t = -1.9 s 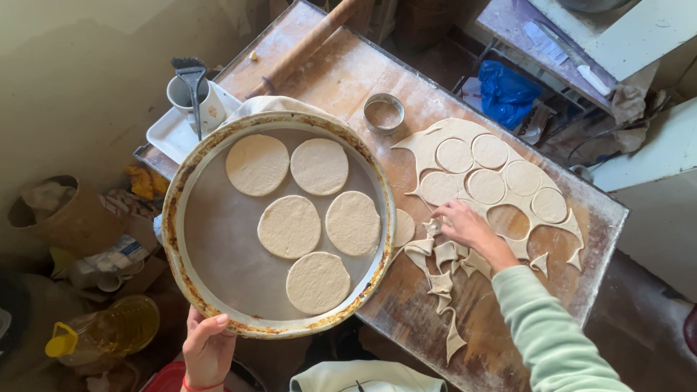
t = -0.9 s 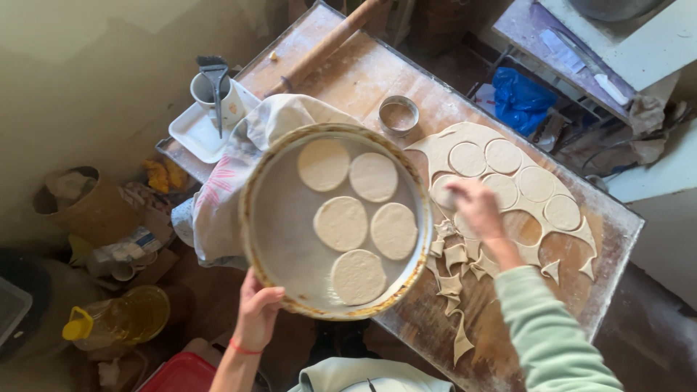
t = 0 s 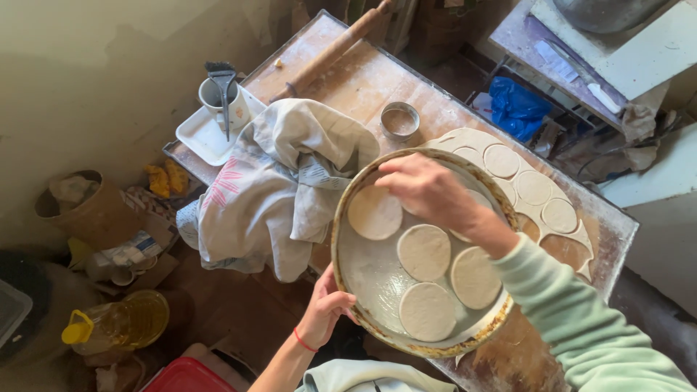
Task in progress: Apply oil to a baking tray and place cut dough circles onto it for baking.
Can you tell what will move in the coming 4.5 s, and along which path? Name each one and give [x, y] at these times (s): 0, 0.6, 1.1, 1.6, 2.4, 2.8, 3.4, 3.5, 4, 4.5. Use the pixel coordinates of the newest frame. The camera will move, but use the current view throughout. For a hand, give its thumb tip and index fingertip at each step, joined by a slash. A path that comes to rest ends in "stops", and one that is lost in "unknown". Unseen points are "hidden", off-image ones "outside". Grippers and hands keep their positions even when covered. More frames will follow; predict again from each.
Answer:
round baking tray with stained rim: [425, 252] [333, 222] [343, 226] [363, 220] [439, 240] [406, 239] [231, 297] [203, 309] [12, 379] outside
dough circle: [375, 212] [280, 200] [291, 204] [312, 195] [386, 198] [349, 205] [150, 317] [120, 339] outside hidden
dough circle: [478, 224] [478, 224] [480, 226] [497, 208] [389, 275] [336, 284] outside outside outside hidden
dough circle: [387, 172] [325, 164] [337, 168] [354, 163] [431, 178] [391, 176] [160, 256] [121, 277] outside outside
dough circle: [477, 205] [377, 178] [388, 183] [401, 179] [477, 205] [440, 197] [225, 231] [188, 243] [1, 302] outside
dough circle: [424, 252] [331, 227] [341, 231] [358, 223] [436, 225] [408, 226] [269, 253] [246, 259] [113, 290] outside
dough circle: [476, 278] [395, 234] [406, 238] [419, 233] [482, 275] [458, 248] [289, 269] [260, 276] [100, 303] outside
dough circle: [428, 311] [356, 280] [365, 285] [381, 276] [440, 298] [415, 304] [284, 340] [261, 347] [119, 367] outside
left hand: [350, 299]/[355, 256] [271, 291]/[273, 261] [278, 294]/[281, 262] [304, 278]/[304, 249] [366, 283]/[371, 242] [337, 293]/[340, 252] outside/[188, 372] outside outside outside
right hand: [396, 190]/[386, 181] [491, 231]/[497, 230] [488, 225]/[492, 229] [487, 220]/[482, 208] [381, 258]/[374, 263] [363, 281]/[349, 276] [309, 215]/[298, 183] [294, 218]/[284, 184] [147, 238]/[134, 227] outside

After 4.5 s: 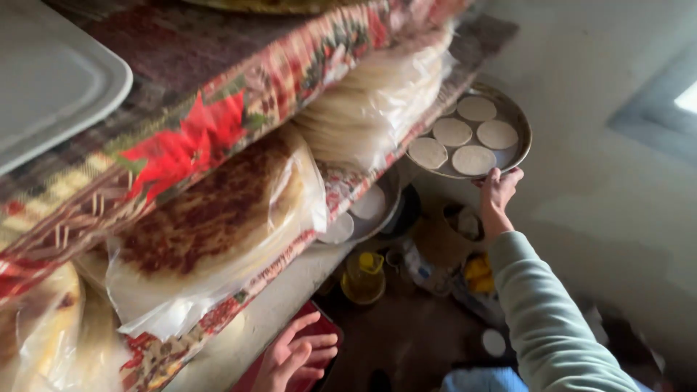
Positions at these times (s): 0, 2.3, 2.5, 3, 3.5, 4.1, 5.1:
round baking tray with stained rim: [463, 131] [421, 112] stops
round silver baking tray: hidden hidden [661, 248] [493, 269] [497, 277] [495, 279] [486, 274]
black basting brush: hidden hidden hidden [649, 369] [669, 377] outside outside
dough circle: [452, 132] hidden hidden [431, 99] hidden hidden hidden
left hand: [303, 345]/[312, 318] [446, 224]/[524, 229] [461, 210]/[514, 220] [426, 296]/[432, 279] [437, 288]/[437, 277] [438, 291]/[439, 279] [432, 288]/[432, 277]

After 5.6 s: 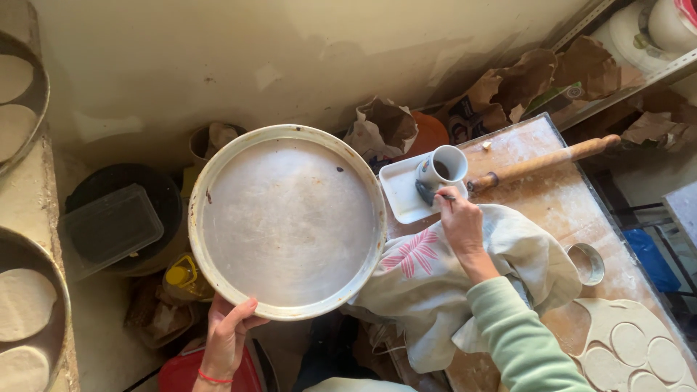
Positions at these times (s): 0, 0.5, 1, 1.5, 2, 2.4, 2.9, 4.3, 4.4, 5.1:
round silver baking tray: [286, 222] [288, 222] [296, 226] [299, 226] [301, 226] [300, 226] [306, 226] [297, 213] [293, 212] [370, 245]
black basting brush: [433, 194] [426, 199] [417, 205] [429, 193] [420, 211] [419, 204] [422, 201] [384, 244] [358, 288] [355, 202]
left hand: [250, 301]/[248, 274] [253, 300]/[249, 273] [262, 292]/[257, 268] [264, 292]/[261, 269] [265, 292]/[261, 269] [266, 293]/[261, 269] [269, 291]/[265, 267] [274, 298]/[267, 258] [272, 296]/[261, 257] [309, 311]/[309, 264]
right hand: [439, 196]/[441, 193] [431, 206]/[431, 201] [427, 197]/[427, 198] [446, 184]/[445, 185] [428, 206]/[429, 205] [426, 202]/[428, 199] [448, 189]/[445, 191] [405, 249]/[405, 248] [398, 280]/[398, 277] [391, 240]/[380, 236]

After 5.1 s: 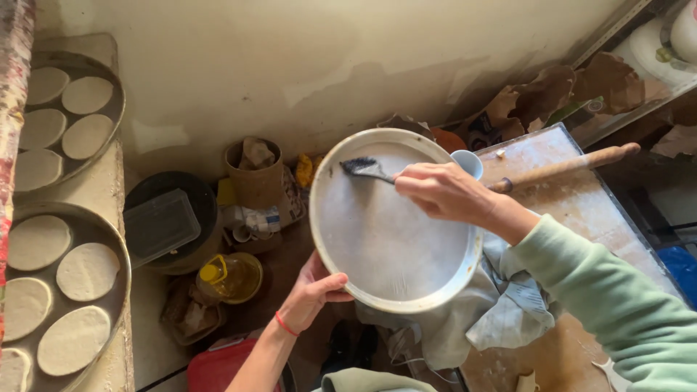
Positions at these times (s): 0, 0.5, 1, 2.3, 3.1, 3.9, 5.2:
round silver baking tray: [395, 220] [390, 225] [331, 192] [386, 217] [372, 211] [352, 202] [339, 196]
black basting brush: [381, 175] [354, 220] [387, 239] [388, 180] [414, 156] [416, 166] [386, 198]
left hand: [342, 274]/[341, 240] [340, 277]/[336, 240] [310, 263]/[299, 234] [310, 247]/[321, 225] [325, 267]/[319, 227] [314, 264]/[309, 233] [303, 257]/[298, 226]
right hand: [413, 209]/[403, 203] [408, 239]/[392, 242] [409, 232]/[412, 229] [420, 199]/[413, 195] [432, 177]/[427, 173] [430, 178]/[431, 175] [414, 195]/[417, 191]

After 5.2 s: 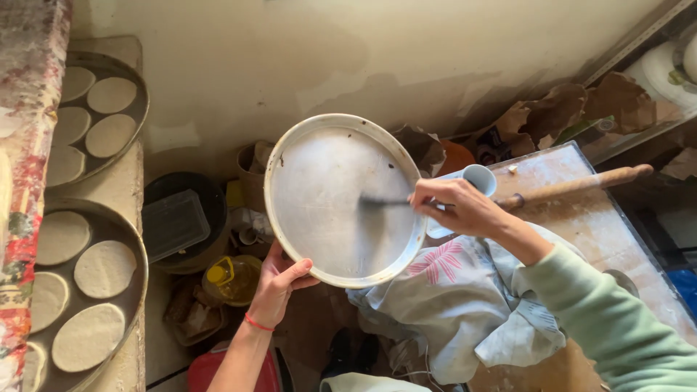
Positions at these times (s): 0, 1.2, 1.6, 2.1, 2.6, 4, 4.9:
round silver baking tray: [345, 200] [258, 150] [254, 156] [274, 168] [387, 195] [534, 358] [583, 380]
black basting brush: [392, 204] [398, 135] [400, 164] [485, 156] hidden [581, 164] [581, 164]
left hand: [308, 261]/[303, 229] [248, 227]/[225, 193] [242, 232]/[218, 198] [245, 242]/[232, 211] [316, 257]/[321, 228] [478, 367]/[478, 332] [533, 381]/[522, 351]
right hand: [420, 201]/[423, 197] [429, 156]/[424, 151] [418, 164]/[419, 160] [479, 184]/[478, 176] [525, 255]/[526, 238] outside outside

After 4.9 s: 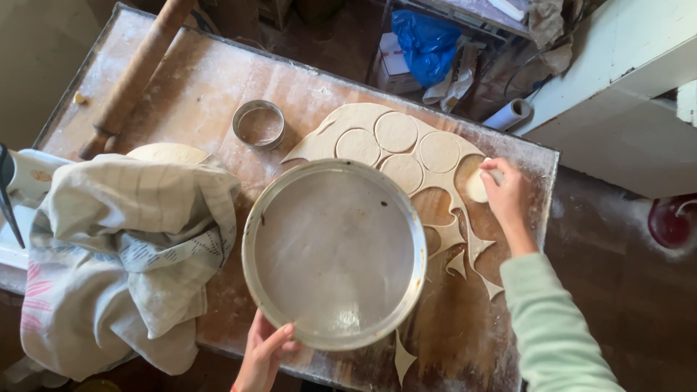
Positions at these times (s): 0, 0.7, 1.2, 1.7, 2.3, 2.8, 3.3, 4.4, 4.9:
round silver baking tray: [334, 254] [352, 251] [302, 282] [304, 281] [310, 272] [318, 264] [325, 262] [263, 310] [262, 303]
dough circle: [479, 185] [361, 247] [314, 273] [315, 273] [322, 265] [330, 258] [337, 257] [279, 298] [277, 292]
dough circle: [439, 151] [439, 151] [439, 151] [439, 151] [442, 146] [463, 189] [367, 311] [328, 322] [326, 315]
left hand: [291, 327]/[282, 296] [303, 329]/[297, 293] [259, 368]/[249, 331] [261, 368]/[249, 331] [268, 356]/[256, 320] [272, 348]/[265, 313] [275, 350]/[272, 309] outside/[208, 369] outside/[210, 367]
right hand: [482, 174]/[481, 166] [414, 206]/[411, 198] [468, 135]/[465, 133] [450, 137]/[454, 139] [455, 140]/[459, 123] [484, 178]/[477, 166] [386, 288]/[373, 281] [438, 156]/[433, 154] [426, 148]/[425, 145]

